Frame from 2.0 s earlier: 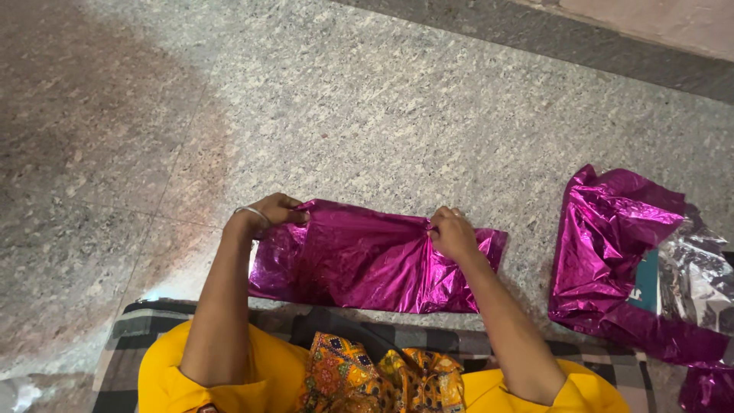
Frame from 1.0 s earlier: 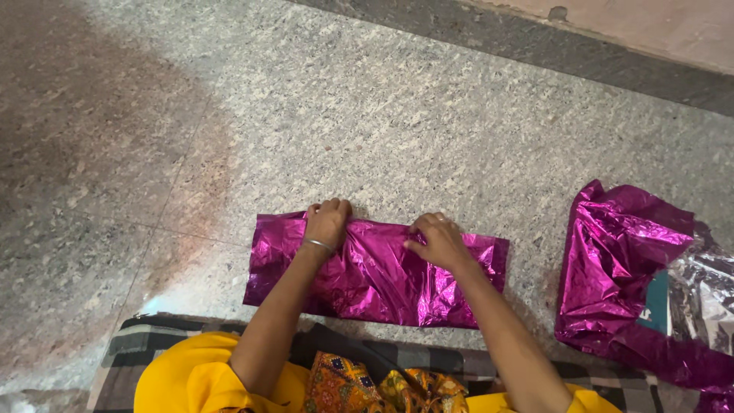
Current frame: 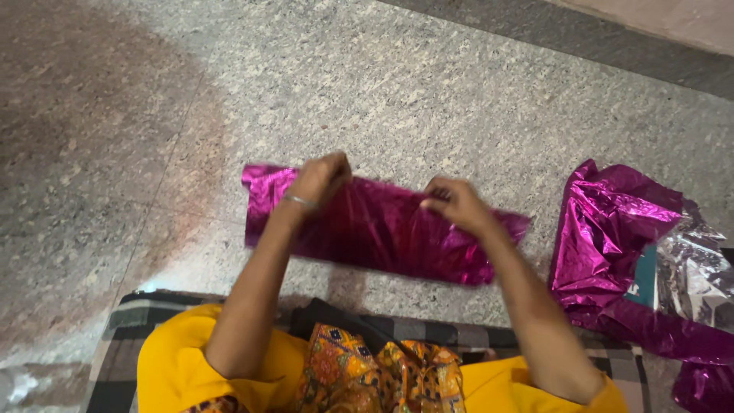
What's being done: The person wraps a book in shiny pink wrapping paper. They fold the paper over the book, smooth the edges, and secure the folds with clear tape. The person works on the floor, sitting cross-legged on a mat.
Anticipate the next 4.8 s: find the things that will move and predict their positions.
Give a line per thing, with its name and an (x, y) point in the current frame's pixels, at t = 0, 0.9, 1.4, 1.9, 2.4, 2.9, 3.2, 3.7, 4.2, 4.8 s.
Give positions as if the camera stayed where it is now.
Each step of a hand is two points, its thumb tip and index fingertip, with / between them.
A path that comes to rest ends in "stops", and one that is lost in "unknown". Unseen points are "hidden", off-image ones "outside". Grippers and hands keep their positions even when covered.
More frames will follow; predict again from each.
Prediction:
book wrapped in shiny pink paper: (376, 227) (364, 226) (371, 221) (378, 228) (378, 228) (378, 228) (378, 228) (371, 242) (374, 236) (379, 240)
left hand: (346, 174)/(345, 174) (384, 246)/(383, 222) (315, 216)/(283, 198) (370, 223)/(367, 193) (324, 215)/(291, 196) (394, 240)/(394, 207) (339, 215)/(315, 189) (276, 239)/(247, 234) (287, 230)/(265, 242) (294, 232)/(286, 223)
right hand: (422, 204)/(425, 201) (403, 272)/(404, 267) (393, 275)/(401, 269) (403, 249)/(408, 249) (394, 255)/(400, 226) (392, 259)/(404, 228) (392, 260)/(403, 230) (393, 273)/(399, 235) (386, 280)/(399, 239) (393, 266)/(400, 243)

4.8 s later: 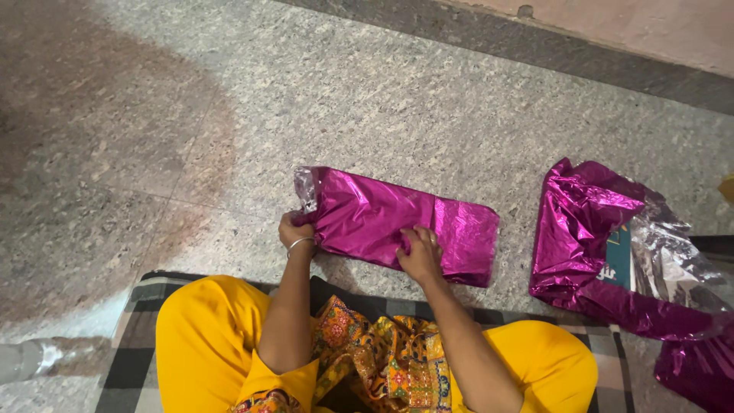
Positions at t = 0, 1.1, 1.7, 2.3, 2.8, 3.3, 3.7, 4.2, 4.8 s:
left hand: (309, 222)/(301, 214) (373, 223)/(365, 192) (378, 226)/(371, 199) (374, 209)/(364, 182) (308, 176)/(301, 177) (302, 169)/(296, 173) (298, 165)/(291, 178) (313, 168)/(307, 169) (340, 185)/(335, 199)
right hand: (398, 251)/(405, 230) (378, 267)/(391, 226) (380, 273)/(393, 228) (381, 283)/(395, 230) stops

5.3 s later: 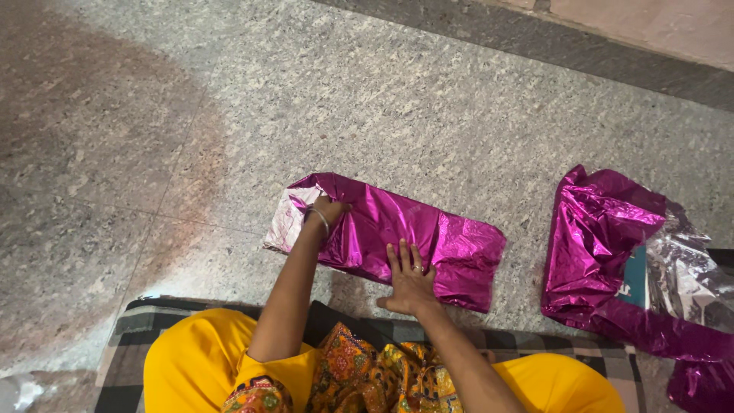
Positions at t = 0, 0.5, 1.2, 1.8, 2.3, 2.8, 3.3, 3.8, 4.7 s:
book wrapped in shiny pink paper: (388, 240) (388, 237) (381, 236) (375, 231) (381, 232) (377, 231) (380, 234) (380, 221) (367, 204)
left hand: (351, 206)/(341, 204) (310, 196)/(302, 186) (353, 231)/(330, 203) (320, 256)/(312, 238) (323, 251)/(321, 250) (324, 260)/(328, 260) (339, 252)/(335, 257) (358, 250)/(349, 259) (388, 245)/(383, 239)
right hand: (378, 306)/(391, 245) (378, 306)/(391, 244) (379, 308)/(386, 250) (388, 300)/(390, 263) (389, 289)/(385, 254) (389, 269)/(382, 249) (389, 266)/(377, 241) (398, 254)/(392, 235) (390, 240)/(389, 226)

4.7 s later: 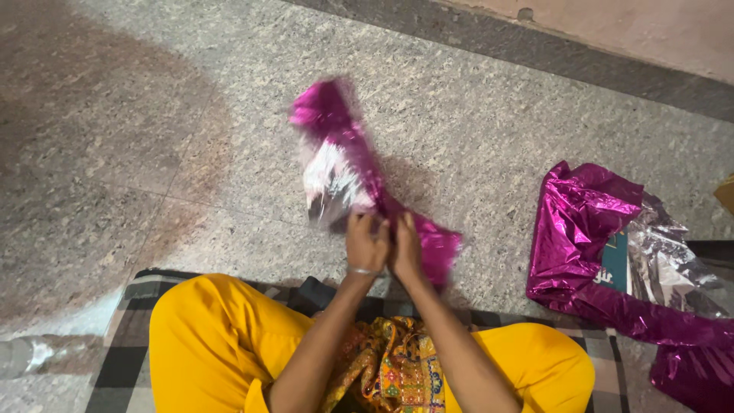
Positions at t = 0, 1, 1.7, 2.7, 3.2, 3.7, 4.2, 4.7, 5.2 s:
book wrapped in shiny pink paper: (367, 189) (391, 195) (407, 217) (380, 208) (379, 200) (379, 190) (378, 193) (383, 200) (386, 200)
left hand: (385, 224)/(381, 220) (398, 192)/(397, 188) (400, 180)/(394, 175) (360, 239)/(365, 228) (364, 239)/(368, 226) (364, 222)/(369, 205) (372, 230)/(375, 211) (370, 233)/(374, 223) (372, 238)/(377, 230)
right hand: (387, 225)/(387, 212) (393, 227)/(393, 214) (433, 212)/(438, 206) (417, 246)/(410, 247) (396, 246)/(394, 239) (404, 232)/(405, 226) (395, 239)/(398, 234) (382, 254)/(385, 243) (381, 257)/(385, 244)

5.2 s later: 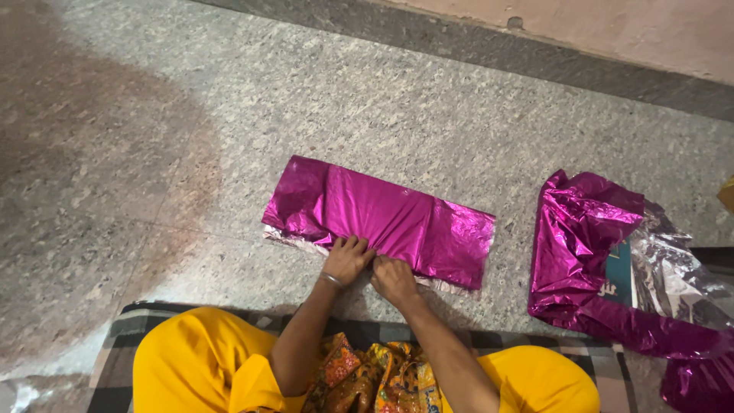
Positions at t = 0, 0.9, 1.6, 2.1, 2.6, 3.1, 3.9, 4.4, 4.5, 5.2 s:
left hand: (365, 260)/(371, 252) (293, 230)/(277, 223) (249, 229)/(239, 224) (385, 245)/(377, 213) (286, 189)/(257, 175) (351, 206)/(335, 181) (346, 270)/(349, 256) (341, 279)/(343, 259) (328, 277)/(324, 259) (372, 257)/(372, 253)
right hand: (376, 279)/(379, 266) (385, 280)/(393, 245) (390, 293)/(391, 254) (379, 299)/(391, 258) (383, 303)/(394, 262) (385, 306)/(393, 264) (384, 311)/(384, 257) (387, 310)/(383, 265) (387, 306)/(385, 263) (391, 298)/(391, 260)

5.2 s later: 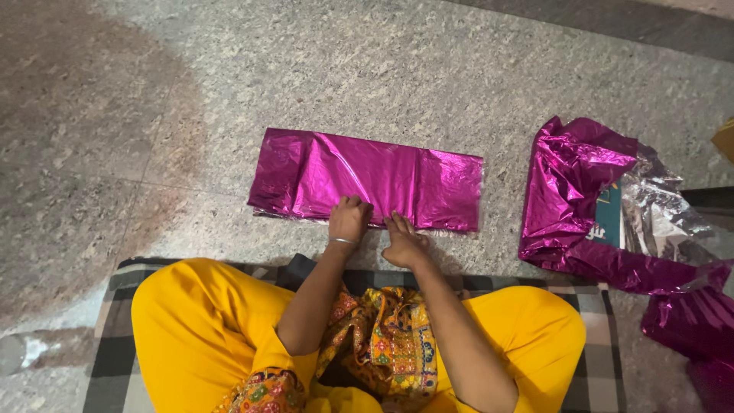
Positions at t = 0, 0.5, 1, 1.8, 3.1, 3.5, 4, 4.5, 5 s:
left hand: (370, 213)/(370, 208) (373, 212)/(371, 207) (372, 227)/(371, 224) (244, 162)/(254, 155) (223, 182)/(212, 181) (304, 196)/(310, 194) (299, 207)/(301, 205) (301, 208)/(303, 197) (284, 205)/(274, 197)
right hand: (389, 253)/(389, 216) (392, 252)/(386, 209) (394, 251)/(385, 211) (393, 254)/(387, 216) (388, 254)/(383, 216) (388, 254)/(379, 215) (393, 258)/(372, 220) stops

